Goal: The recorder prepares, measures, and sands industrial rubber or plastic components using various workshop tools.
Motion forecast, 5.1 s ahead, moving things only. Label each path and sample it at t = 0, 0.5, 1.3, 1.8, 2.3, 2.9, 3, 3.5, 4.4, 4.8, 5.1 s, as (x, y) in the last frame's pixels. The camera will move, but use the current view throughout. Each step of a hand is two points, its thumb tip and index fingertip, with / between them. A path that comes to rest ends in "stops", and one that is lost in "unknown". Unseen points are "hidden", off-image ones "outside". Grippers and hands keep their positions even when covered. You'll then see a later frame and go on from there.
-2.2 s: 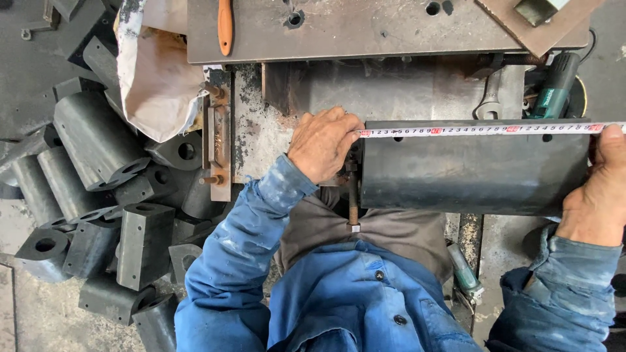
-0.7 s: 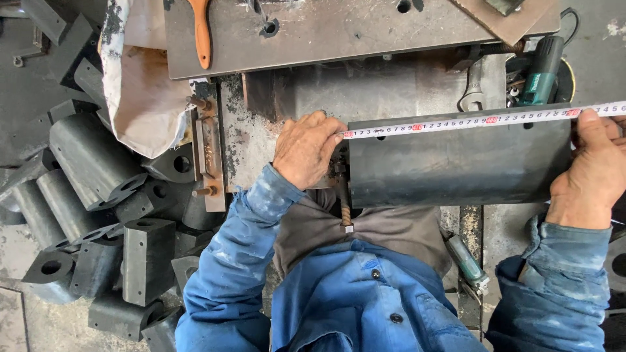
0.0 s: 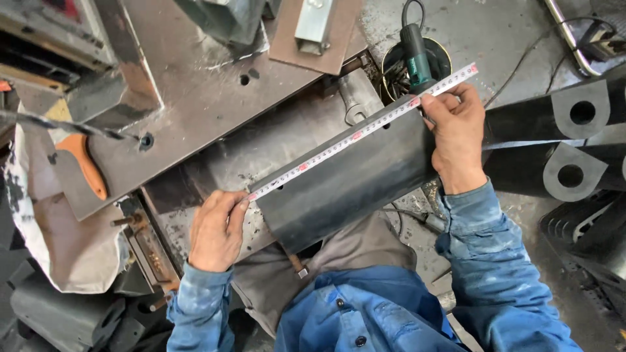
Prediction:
long black rubber D-shaped fender: (347, 181) (346, 179) (349, 170) (353, 171) (370, 169) (369, 170) (361, 170) (352, 178) (360, 179) (361, 173) (359, 166)
white measuring tape strip: (362, 133) (362, 135) (349, 104) (183, 271) (183, 240) (187, 251) (175, 241) (170, 237) (178, 247) stops
green and black die grinder: (417, 61) (417, 61) (417, 61) (417, 61) (417, 61) (417, 61) (417, 61) (417, 61) (443, 68) (440, 65) (438, 63)
left hand: (244, 203)/(246, 195) (247, 201)/(247, 194) (235, 211)/(236, 207) (243, 342)/(245, 336) (232, 306)/(235, 300) (221, 307)/(220, 301) (218, 311)/(217, 305) (207, 293)/(207, 290) (267, 203)/(254, 198) (265, 196)/(262, 187) (258, 196)/(263, 183)
right hand: (427, 96)/(442, 85) (428, 99)/(440, 89) (436, 92)/(445, 83) (409, 120)/(418, 94) (404, 126)/(417, 101) (401, 122)/(408, 95) (401, 120)/(409, 85) (396, 121)/(398, 89) (433, 107)/(458, 91) (433, 106)/(449, 93) (434, 113)/(437, 113)

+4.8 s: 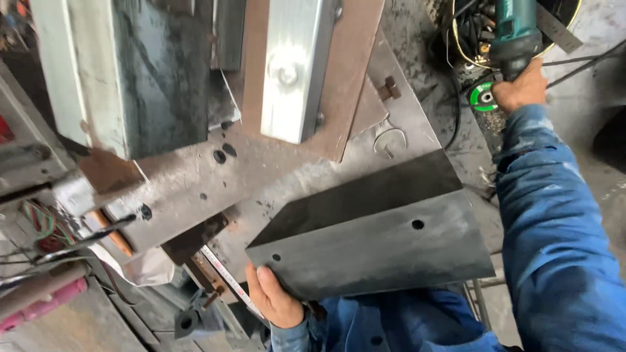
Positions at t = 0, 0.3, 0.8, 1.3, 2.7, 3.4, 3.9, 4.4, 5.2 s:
long black rubber D-shaped fender: (370, 235) (365, 234) (356, 245) (311, 287) stops
green and black die grinder: (515, 24) (509, 30) outside (526, 230) (242, 266) (270, 199) (287, 169) (281, 185) (262, 206)
left hand: (261, 271)/(263, 250) (253, 274)/(261, 249) (267, 267)/(254, 249) outside outside outside (262, 244)/(196, 237) (227, 297)/(181, 271) (201, 326)/outside
right hand: (497, 88)/(525, 66) (493, 107)/(499, 105) (585, 298)/(592, 296) (360, 273)/(342, 277) (253, 290)/(232, 239) (281, 229)/(267, 200) (270, 246)/(255, 216) (272, 250)/(260, 223) (269, 254)/(252, 226)

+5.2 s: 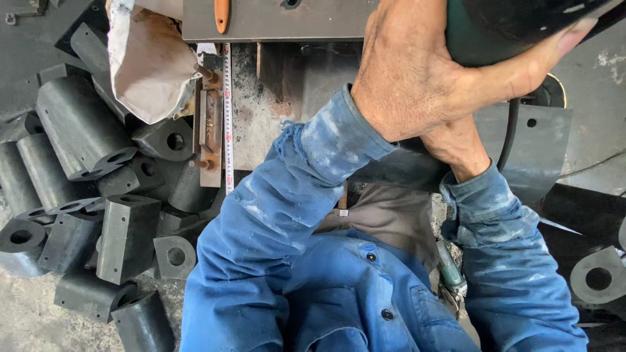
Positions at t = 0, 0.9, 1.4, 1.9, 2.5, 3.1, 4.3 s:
green and black die grinder: (509, 31) (500, 30) (499, 29) outside outside outside outside
left hand: (517, 45)/(557, 36) (511, 44)/(551, 42) (531, 50)/(557, 42) outside outside outside (572, 97)/outside
right hand: (405, 111)/(414, 74) (400, 111)/(408, 76) (400, 111)/(409, 69) (506, 103)/(533, 62) (534, 123)/(572, 94) (546, 126)/(578, 96) (547, 131)/(572, 100)

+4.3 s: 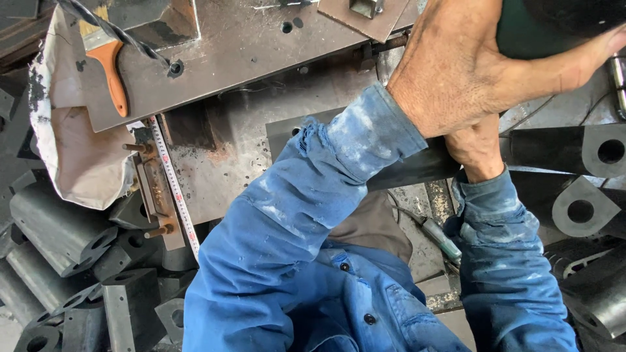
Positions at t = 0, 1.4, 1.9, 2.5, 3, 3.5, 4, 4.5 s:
long black rubber D-shaped fender: (399, 171) (399, 171) (399, 171) (380, 177) (377, 169) (412, 143) (411, 155) (421, 176)
green and black die grinder: (553, 29) outside (601, 83) (483, 61) (470, 61) (458, 79) stops
left hand: (449, 70)/(491, 36) outside (550, 139)/(555, 42) (432, 165)/(415, 113) (421, 149)/(414, 95) (381, 170)/(350, 118) (308, 188)/(283, 165) (305, 119)/(318, 120)
right hand: (437, 106)/(449, 73) outside (612, 108)/(583, 94) (473, 73)/(487, 87) (478, 78)/(485, 76) (430, 135)/(433, 110) (487, 144)/(488, 148) (501, 207)/(508, 191)

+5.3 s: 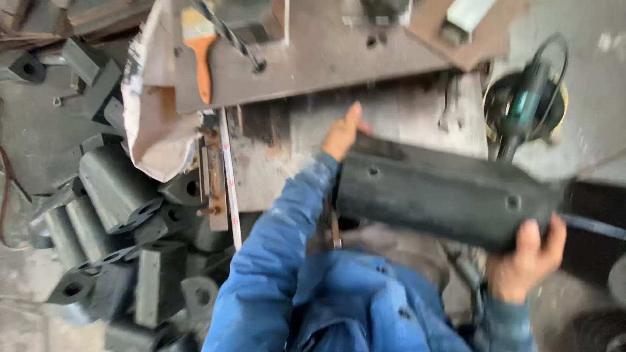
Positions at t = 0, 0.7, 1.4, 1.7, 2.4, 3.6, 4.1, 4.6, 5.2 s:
long black rubber D-shaped fender: (448, 193) (429, 172) (369, 123) (386, 147) (419, 164) (349, 110) (331, 111) (328, 117) (307, 116)
left hand: (359, 111)/(369, 132) (402, 223)/(417, 161) (319, 131)/(284, 110) (355, 144)/(322, 133) (326, 126)/(326, 125) (268, 121)/(262, 118) (252, 117)/(230, 103) (247, 121)/(233, 108) (317, 118)/(302, 104)
right hand: (531, 228)/(540, 215) (485, 184)/(514, 157) (463, 141)/(442, 139) (479, 173)/(461, 163) (474, 211)/(497, 208) (414, 128)/(440, 120) (414, 66)/(424, 62) (409, 67)/(415, 60) (428, 25)/(440, 0)

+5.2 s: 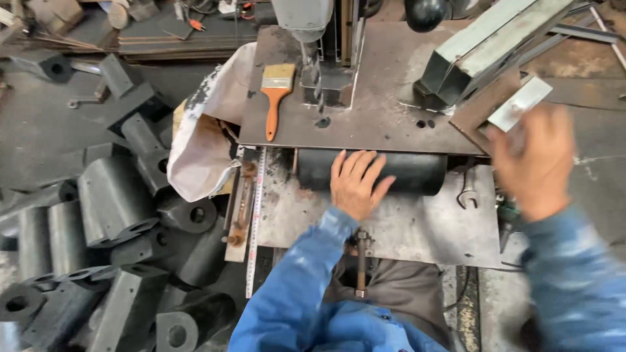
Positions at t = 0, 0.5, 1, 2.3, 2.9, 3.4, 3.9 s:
long black rubber D-shaped fender: (372, 172) (370, 163) stops
welded block of square steel tubes: (489, 47) (475, 62) (560, 168) (371, 198) (368, 200) (374, 199) (376, 199)
brown plate with square tube: (509, 108) (509, 108) (509, 108) (509, 108) (501, 113) (502, 202) (440, 191)
left hand: (386, 176)/(379, 161) (386, 167)/(383, 144) (386, 159)/(387, 138) (317, 201)/(322, 200) (312, 205)/(309, 202) (344, 178)/(334, 159) (382, 178)/(373, 142)
right hand: (496, 134)/(513, 122) (513, 54)/(493, 17) (569, 244)/(568, 174) (405, 226)/(439, 196) (514, 137)/(494, 103) (516, 217)/(519, 185) (446, 185)/(454, 178)

